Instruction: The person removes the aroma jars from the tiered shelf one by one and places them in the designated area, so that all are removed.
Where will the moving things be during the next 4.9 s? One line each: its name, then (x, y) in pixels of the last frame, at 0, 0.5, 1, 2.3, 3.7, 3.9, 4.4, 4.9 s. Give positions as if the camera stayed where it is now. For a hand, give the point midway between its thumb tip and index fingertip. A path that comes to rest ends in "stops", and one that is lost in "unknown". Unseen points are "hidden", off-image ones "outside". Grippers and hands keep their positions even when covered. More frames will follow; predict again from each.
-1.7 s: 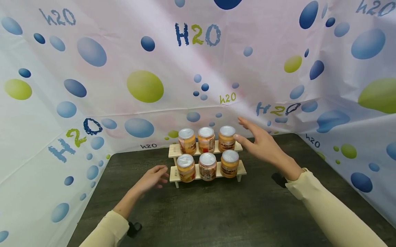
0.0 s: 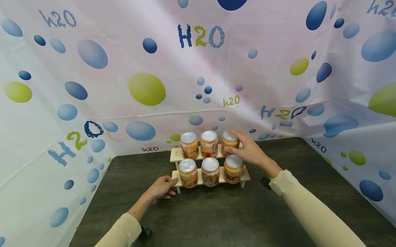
orange aroma jar with silver lid: (230, 143) (230, 143) (231, 143) (250, 138) (263, 159) (262, 166) (262, 169) (262, 170)
right hand: (226, 139) (226, 139) (226, 138) (246, 130) (260, 153) (258, 159) (258, 163) (258, 165)

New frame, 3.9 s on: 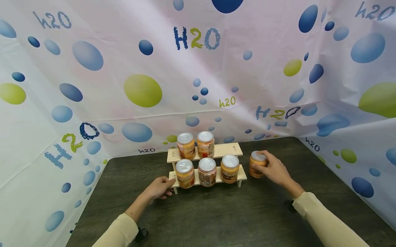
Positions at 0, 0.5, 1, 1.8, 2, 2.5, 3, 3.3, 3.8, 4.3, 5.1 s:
right hand: (254, 158) (254, 162) (254, 164) (254, 166) (254, 166) (253, 166) (253, 166) (253, 165) (248, 145) (217, 135) (201, 140)

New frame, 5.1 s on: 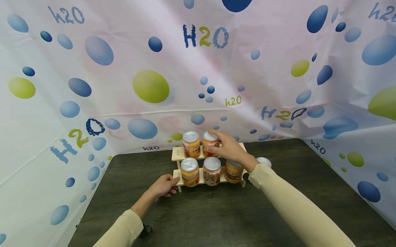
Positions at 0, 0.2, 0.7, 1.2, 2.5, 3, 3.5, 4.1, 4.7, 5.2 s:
orange-red aroma jar with silver lid: (210, 143) (211, 144) (211, 144) (211, 143) (235, 133) (244, 133) (249, 134) (254, 136) (262, 136) (270, 138)
right hand: (206, 139) (206, 140) (206, 141) (207, 140) (231, 129) (240, 128) (245, 129) (250, 129) (258, 130) (267, 132)

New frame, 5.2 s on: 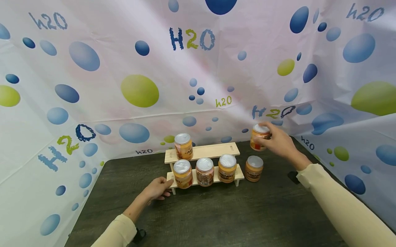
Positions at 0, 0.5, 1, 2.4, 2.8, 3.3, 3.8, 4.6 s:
orange-red aroma jar with silver lid: (260, 137) (267, 143) (271, 152) (275, 168) stops
right hand: (256, 131) (265, 137) (268, 146) (272, 164) (272, 164) (273, 164) (264, 141) (199, 132)

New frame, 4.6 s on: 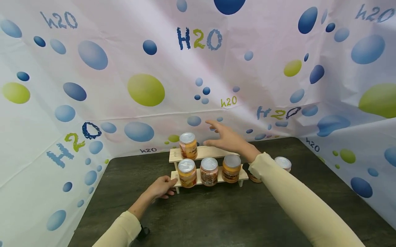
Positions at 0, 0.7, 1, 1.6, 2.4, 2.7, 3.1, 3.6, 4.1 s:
orange aroma jar with silver lid: (188, 145) (188, 145) (188, 145) (188, 146) (199, 139) (212, 132) (222, 127) (235, 128) (248, 136)
right hand: (204, 132) (184, 142) (183, 144) (182, 143) (194, 134) (207, 127) (218, 122) (231, 122) (245, 130)

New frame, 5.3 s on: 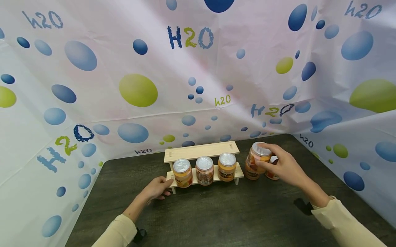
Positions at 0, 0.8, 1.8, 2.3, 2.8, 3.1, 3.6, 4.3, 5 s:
orange aroma jar with silver lid: (259, 158) (259, 177) (256, 184) stops
right hand: (258, 153) (257, 172) (253, 180) (254, 182) (254, 183) (254, 183) (255, 177) (225, 159) (222, 164)

